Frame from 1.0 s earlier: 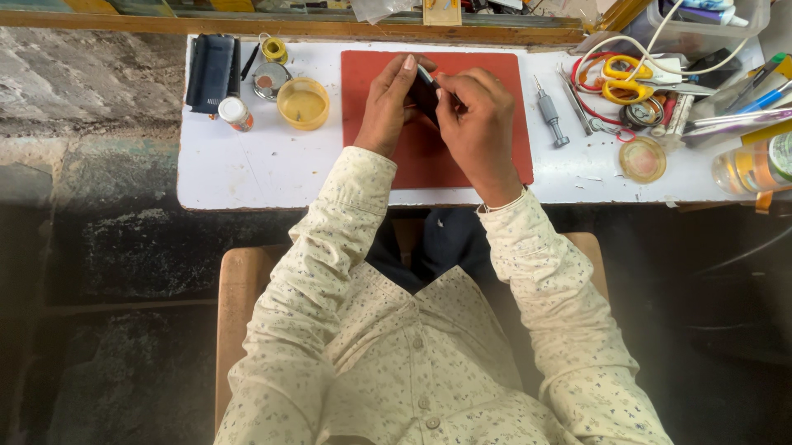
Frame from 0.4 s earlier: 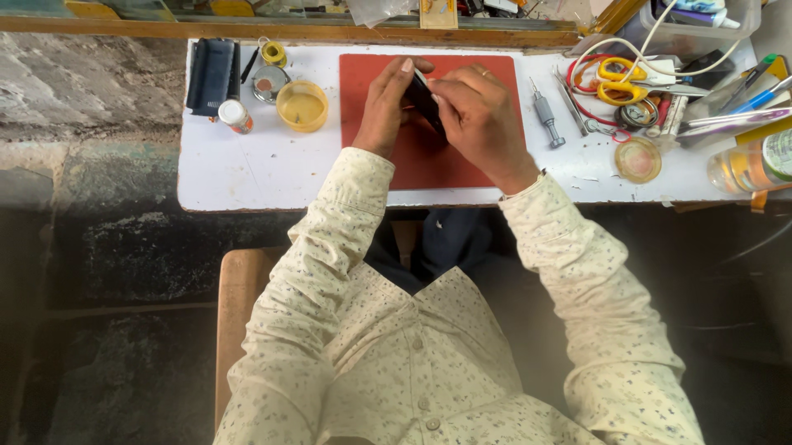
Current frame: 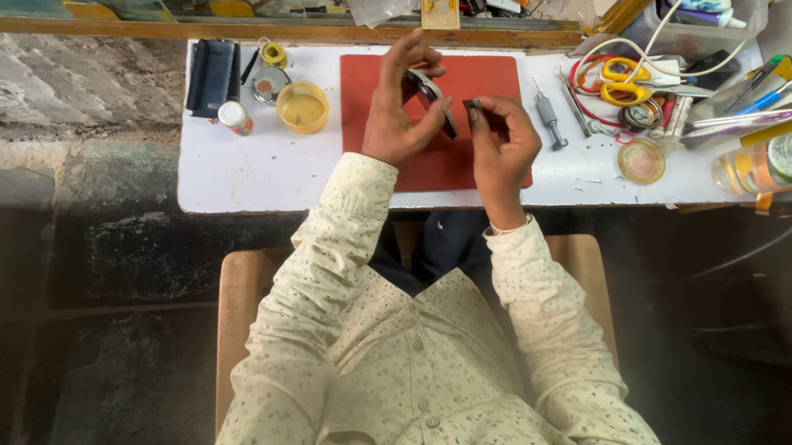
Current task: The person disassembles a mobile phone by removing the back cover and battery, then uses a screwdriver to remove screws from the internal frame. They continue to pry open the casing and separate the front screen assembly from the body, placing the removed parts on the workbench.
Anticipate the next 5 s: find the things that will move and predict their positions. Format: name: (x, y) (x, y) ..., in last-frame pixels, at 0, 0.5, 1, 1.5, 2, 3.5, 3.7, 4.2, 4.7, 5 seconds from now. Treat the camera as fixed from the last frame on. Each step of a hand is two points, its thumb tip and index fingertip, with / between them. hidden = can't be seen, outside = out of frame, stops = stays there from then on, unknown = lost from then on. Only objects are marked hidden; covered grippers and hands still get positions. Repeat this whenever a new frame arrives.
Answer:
silver phone body with screen: (432, 99) (465, 115) (469, 121) (470, 123) (476, 125) (461, 115) stops
black phone front cover with keypad: (427, 101) (458, 121) (464, 125) (465, 129) (470, 129) (418, 60) (394, 56) (201, 147) (207, 158) (210, 166)
small flat metal pry tool: (471, 106) (491, 132) (483, 125) hidden hidden (522, 97) stops
left hand: (444, 100)/(414, 34) (472, 144)/(467, 87) (472, 148)/(474, 93) (468, 148)/(478, 93) (467, 151)/(481, 92) (437, 86)/(403, 42) (415, 73)/(373, 29) (225, 152)/(203, 133) (181, 152)/(185, 161) (187, 164)/(189, 168)
right hand: (474, 111)/(479, 101) (494, 140)/(503, 127) (486, 132)/(492, 115) (488, 132)/(484, 119) (484, 136)/(495, 133) (512, 97)/(517, 101) stops

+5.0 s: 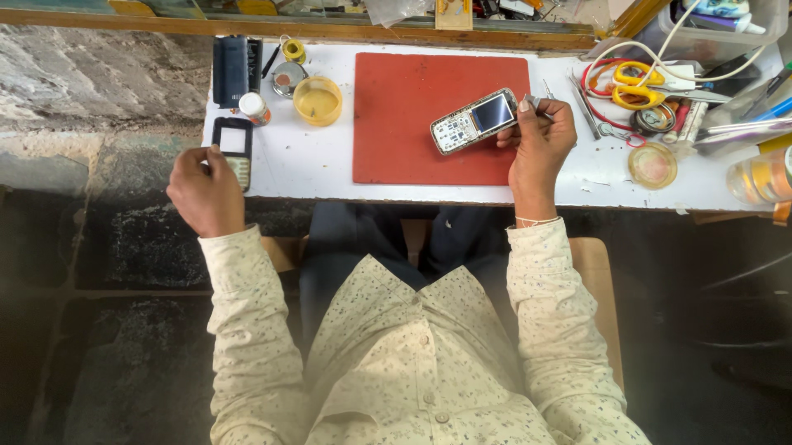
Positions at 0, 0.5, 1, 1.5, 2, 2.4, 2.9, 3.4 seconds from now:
silver phone body with screen: (474, 120) (474, 123) (480, 119) (444, 98) (433, 93) stops
left hand: (211, 152)/(212, 156) (366, 156)/(335, 123) (483, 145)/(475, 90) (428, 85)/(463, 82) (403, 68)/(458, 74) (403, 69)/(459, 72) (404, 70)/(456, 69) (402, 69)/(452, 65)
right hand: (525, 101)/(530, 105) (525, 103)/(530, 107) (531, 106)/(533, 109) (528, 107)/(531, 112) (530, 109)/(536, 110) (525, 114)/(533, 114) (520, 115)/(528, 114) (526, 122)/(540, 115)

